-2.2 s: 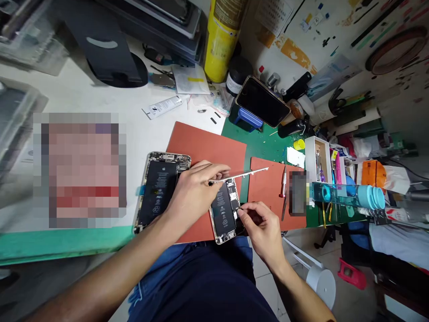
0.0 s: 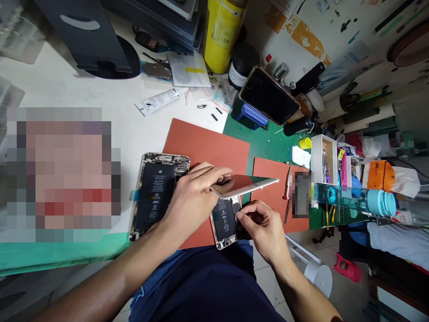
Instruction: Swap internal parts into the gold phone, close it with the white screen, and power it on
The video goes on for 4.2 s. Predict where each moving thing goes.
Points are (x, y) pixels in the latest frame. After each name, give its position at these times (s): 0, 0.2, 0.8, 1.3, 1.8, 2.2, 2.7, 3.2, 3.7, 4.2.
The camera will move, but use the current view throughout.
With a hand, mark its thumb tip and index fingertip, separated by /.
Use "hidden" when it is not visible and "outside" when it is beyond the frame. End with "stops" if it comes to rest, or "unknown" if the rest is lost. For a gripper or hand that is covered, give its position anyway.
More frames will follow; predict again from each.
gold phone with white screen: (227, 216) (227, 216) (227, 216) (227, 216) (227, 216) (230, 215) (239, 222) (232, 222) (228, 219) (228, 220)
left hand: (220, 182)/(234, 178) (221, 181)/(234, 178) (220, 182)/(234, 179) (223, 181)/(234, 179) (220, 181)/(233, 178) (225, 181)/(234, 177) (213, 194)/(237, 184) (195, 204)/(230, 181) (192, 206)/(228, 178) (211, 231)/(216, 220)
right hand: (238, 212)/(239, 217) (237, 212)/(238, 217) (238, 213)/(241, 217) (238, 211)/(240, 217) (238, 212)/(239, 217) (266, 206)/(262, 206) (224, 272)/(269, 223) (218, 256)/(243, 227) (211, 248)/(235, 222) (226, 247)/(245, 222)

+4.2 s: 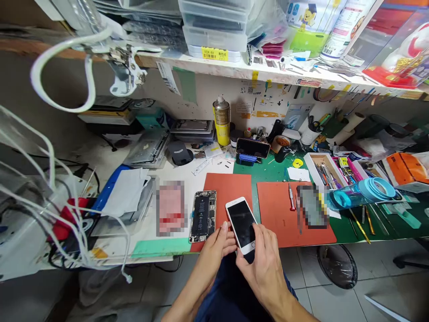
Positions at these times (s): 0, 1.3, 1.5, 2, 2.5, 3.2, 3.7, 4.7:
gold phone with white screen: (242, 224) (241, 229) (242, 230) (242, 231) stops
left hand: (228, 224)/(234, 226) (229, 199)/(240, 194) (230, 200)/(239, 195) (233, 201)/(240, 195) (232, 201)/(242, 196) (233, 201)/(243, 197) (229, 201)/(246, 197) (227, 200)/(246, 195)
right hand: (245, 248)/(252, 224) (236, 266)/(253, 235) (237, 266)/(253, 236) (238, 266)/(254, 236) (237, 267)/(254, 237) (239, 265)/(256, 238) (243, 263)/(260, 237) (243, 261)/(262, 236)

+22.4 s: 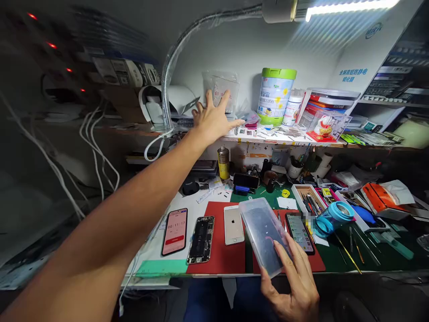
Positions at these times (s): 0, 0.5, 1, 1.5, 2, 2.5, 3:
translucent plastic case: (265, 235) (232, 256) (222, 288) (217, 281) (213, 282) stops
left hand: (243, 124)/(226, 92) (211, 239)/(246, 237) (209, 260)/(235, 263) (204, 260)/(228, 257) (200, 264)/(224, 258) (199, 265)/(224, 261) (198, 265)/(224, 262)
right hand: (268, 267)/(277, 244) (234, 305)/(247, 266) (234, 270)/(243, 285) (225, 210)/(226, 218) (226, 200)/(229, 195) stops

